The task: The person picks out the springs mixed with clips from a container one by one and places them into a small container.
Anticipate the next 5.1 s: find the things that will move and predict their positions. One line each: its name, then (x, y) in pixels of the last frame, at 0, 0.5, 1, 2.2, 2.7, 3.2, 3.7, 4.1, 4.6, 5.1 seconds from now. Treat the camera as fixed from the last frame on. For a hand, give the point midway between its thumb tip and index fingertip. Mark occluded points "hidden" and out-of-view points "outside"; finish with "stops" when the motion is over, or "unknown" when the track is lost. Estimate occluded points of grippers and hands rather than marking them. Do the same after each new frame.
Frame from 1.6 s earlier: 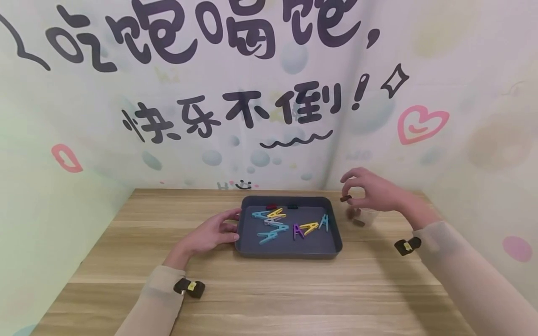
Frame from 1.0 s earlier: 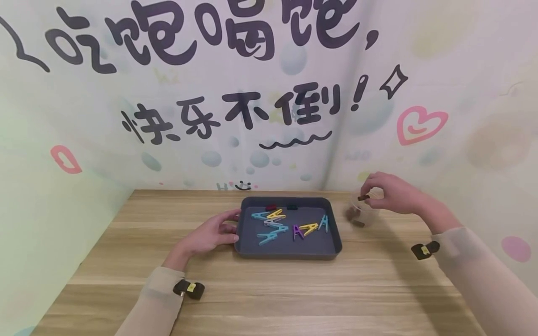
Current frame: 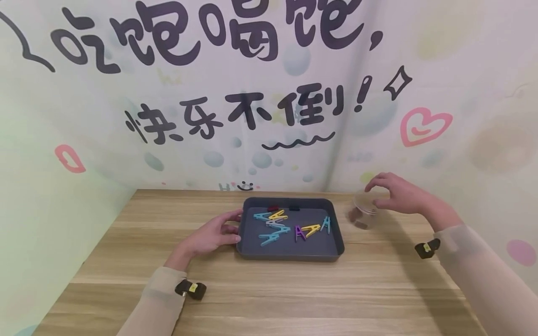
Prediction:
dark green spring: (294, 208) (294, 208) (294, 208) (294, 208) (294, 206) (295, 206) (301, 203) (307, 203) (317, 203) (334, 199)
right hand: (369, 198) (352, 193) (331, 194) (297, 206) (292, 209) (293, 210) (300, 206) (304, 207) (315, 204) (332, 202)

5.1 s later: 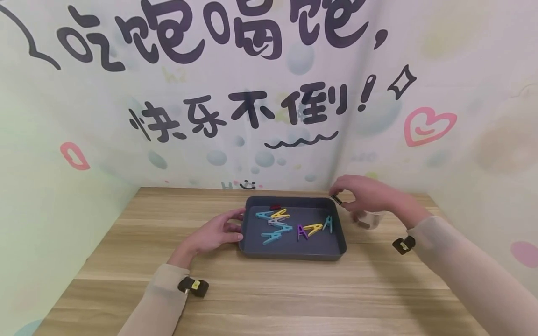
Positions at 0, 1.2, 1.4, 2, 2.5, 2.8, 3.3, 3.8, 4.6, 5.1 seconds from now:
dark green spring: (337, 199) (377, 195) (378, 195) hidden hidden hidden hidden hidden hidden hidden
right hand: (334, 202) (374, 199) (377, 199) (365, 194) (341, 190) (324, 190) (299, 191) (279, 198) (273, 209) (274, 209)

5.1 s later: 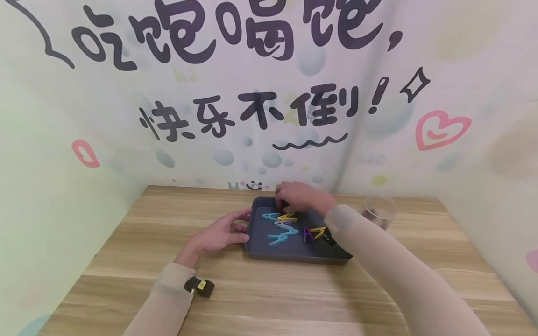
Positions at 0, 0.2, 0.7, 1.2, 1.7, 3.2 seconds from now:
red spring: (282, 207) (284, 207) (292, 202) (305, 200) (319, 197) (381, 199)
right hand: (281, 210) (283, 209) (291, 204) (303, 202) (319, 200) (379, 204)

